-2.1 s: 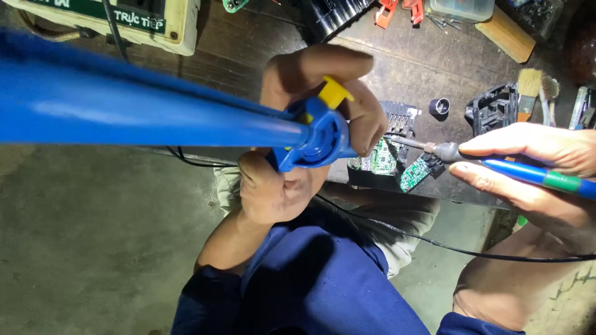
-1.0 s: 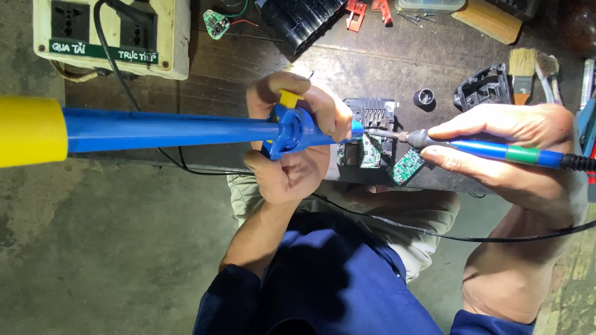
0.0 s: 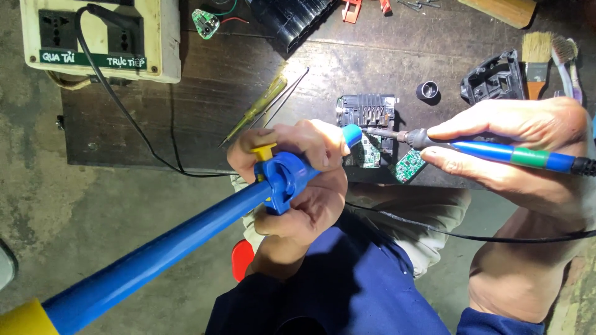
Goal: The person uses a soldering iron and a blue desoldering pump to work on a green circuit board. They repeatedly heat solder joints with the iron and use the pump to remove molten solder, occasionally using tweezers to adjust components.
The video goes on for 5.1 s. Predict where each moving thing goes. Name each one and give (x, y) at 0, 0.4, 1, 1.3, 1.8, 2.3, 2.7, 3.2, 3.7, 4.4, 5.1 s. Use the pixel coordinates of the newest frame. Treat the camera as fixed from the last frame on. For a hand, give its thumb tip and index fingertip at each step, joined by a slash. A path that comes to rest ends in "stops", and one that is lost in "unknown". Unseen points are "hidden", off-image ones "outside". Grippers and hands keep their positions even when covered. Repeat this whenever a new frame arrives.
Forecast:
blue desoldering pump with yellow cap: (272, 185) (277, 187) (141, 220) (247, 190) (279, 241) (262, 244) (278, 233) (281, 221) (222, 252) (267, 196) (279, 167)
soldering iron with blue handle: (470, 147) (468, 146) (525, 180) (555, 217) (559, 225) (539, 219) (532, 220) (512, 232) (488, 232) (533, 246) (522, 243)
left hand: (256, 225)/(273, 143) (261, 234)/(276, 145) (125, 274)/(194, 205) (274, 218)/(266, 191) (292, 247)/(283, 241) (275, 251)/(275, 257) (292, 246)/(294, 242) (305, 229)/(304, 223) (259, 246)/(256, 239) (304, 195)/(300, 191) (319, 164)/(311, 160)
right hand: (431, 164)/(431, 138) (427, 158)/(428, 137) (494, 191)/(509, 177) (577, 230)/(546, 230) (587, 270)/(540, 232) (568, 258)/(552, 231) (552, 232)/(547, 213) (518, 239)/(520, 226) (466, 223)/(484, 209) (517, 238)/(530, 232) (509, 239)/(525, 236)

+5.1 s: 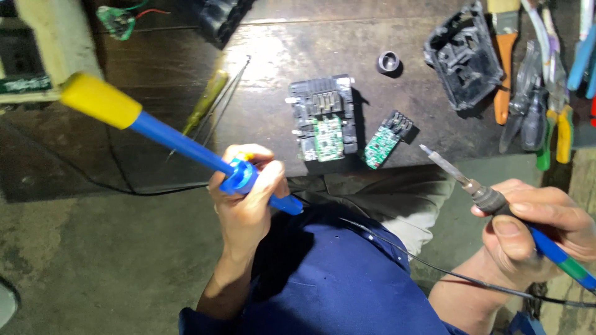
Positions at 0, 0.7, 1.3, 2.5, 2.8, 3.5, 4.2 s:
blue desoldering pump with yellow cap: (235, 173) (264, 133) (267, 132) (267, 133) (267, 134) (270, 134) (168, 169)
soldering iron with blue handle: (512, 219) (456, 218) (406, 209) (418, 156) (419, 120) (437, 99) (433, 109)
left hand: (280, 163)/(270, 160) (299, 132)/(288, 133) (298, 132)/(287, 124) (299, 131)/(286, 129) (297, 134)/(282, 126) (297, 133)/(285, 127) (219, 146)/(208, 149)
right hand: (498, 216)/(515, 210) (436, 214)/(454, 202) (373, 191)/(381, 180) (400, 174)/(385, 150) (398, 144)/(405, 117) (419, 121)/(418, 90) (408, 121)/(415, 97)

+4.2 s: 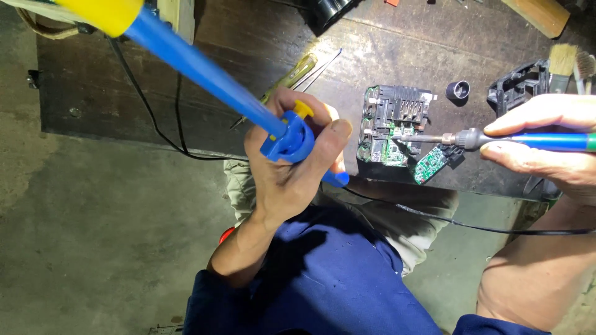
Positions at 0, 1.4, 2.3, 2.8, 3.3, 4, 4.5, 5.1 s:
blue desoldering pump with yellow cap: (282, 135) (287, 144) (335, 178) (238, 140) (319, 97) stops
soldering iron with blue handle: (508, 140) (510, 146) (511, 146) (565, 206) (536, 228) (511, 224) (487, 218) (478, 215)
left hand: (346, 125)/(324, 126) (296, 190)/(313, 106) (368, 224)/(344, 133) (274, 153)/(253, 129) (315, 116)/(318, 71) (382, 137)/(369, 136) (378, 140)/(366, 134) (368, 141)/(367, 138)
right hand: (480, 146)/(491, 126) (488, 160)/(485, 138) (489, 159)/(487, 140) (578, 230)/(575, 199) (513, 215)/(533, 206) (483, 213)/(503, 196) (445, 199)/(455, 192) (446, 198)/(455, 186)

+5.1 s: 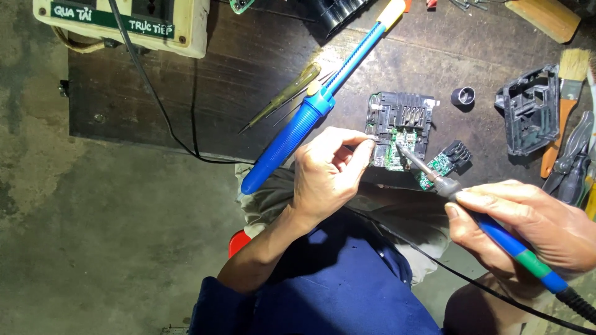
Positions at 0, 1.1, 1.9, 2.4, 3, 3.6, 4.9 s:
soldering iron with blue handle: (480, 218) (481, 213) (480, 214) (481, 214) (482, 215) (561, 249) (575, 255)
small metal tab strip: (377, 139) (384, 138) (387, 135) (390, 135) (388, 139) (378, 173) (489, 162)
left hand: (369, 144)/(368, 141) (378, 142)/(376, 143) (383, 139)/(375, 136) (383, 143)/(385, 135) (379, 140)/(384, 132) (372, 178)/(371, 171) (412, 230)/(424, 221)
right hand: (447, 201)/(457, 189) (452, 205)/(479, 218) (450, 207)/(470, 214) (452, 207)/(464, 207) (455, 214)/(463, 195) (565, 257)/(568, 242) (575, 269)/(551, 271)

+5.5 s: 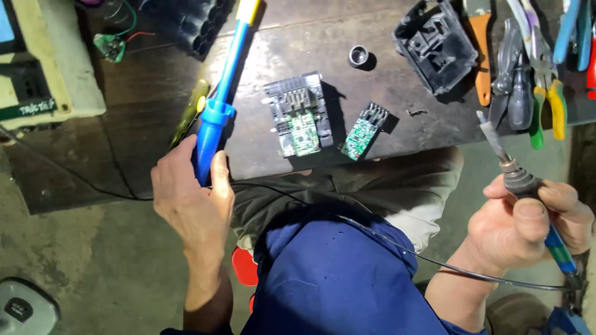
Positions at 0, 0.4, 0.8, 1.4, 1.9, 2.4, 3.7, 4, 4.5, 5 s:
blue desoldering pump with yellow cap: (218, 110) (216, 110) (216, 108) (219, 109) (219, 109) (191, 123) (185, 167) (175, 164) (123, 224) (252, 253)
soldering iron with blue handle: (533, 203) (519, 196) (472, 184) (407, 151) (415, 146) (438, 151) (374, 118) (422, 131) (422, 198) (433, 207)
small green circuit board with black connector: (365, 131) (365, 131) (365, 131) (368, 125) (375, 115) stops
left hand: (217, 152)/(193, 140) (215, 151)/(193, 139) (216, 149)/(192, 137) (221, 149)/(194, 136) (219, 148)/(194, 137) (208, 169)/(192, 153) (240, 186)/(246, 179) (230, 182)/(239, 173) (193, 199)/(195, 199) (267, 265)/(266, 250)
right hand: (522, 201)/(534, 196) (513, 196)/(525, 192) (481, 202)/(464, 176) (356, 155)/(398, 151) (373, 145)/(408, 142) (416, 158)/(434, 149) (360, 129)/(364, 107) (413, 131)/(417, 122) (421, 203)/(428, 188) (437, 210)/(441, 199)

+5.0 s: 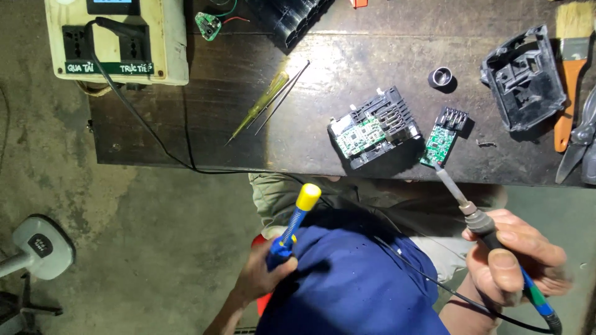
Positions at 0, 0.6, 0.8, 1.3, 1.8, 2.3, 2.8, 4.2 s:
blue desoldering pump with yellow cap: (282, 246) (278, 238) (282, 238) (294, 220) (262, 249) (231, 248) (234, 233) (203, 248)
soldering iron with blue handle: (494, 244) (482, 258) (482, 253) (461, 271) (453, 258) (432, 240) (425, 232) (426, 230)
left hand: (294, 261)/(295, 246) (284, 252)/(290, 250) (288, 250)/(296, 243) (296, 215)/(307, 228) (285, 254)/(284, 258) (256, 273)/(270, 234) (258, 260)/(275, 224) (186, 298)/(224, 206)
right hand: (498, 249)/(503, 238) (485, 263)/(487, 253) (484, 259)/(484, 246) (461, 282)/(464, 266) (438, 262)/(460, 245) (411, 224)/(425, 220) (404, 218)/(419, 215) (409, 214)/(420, 216)

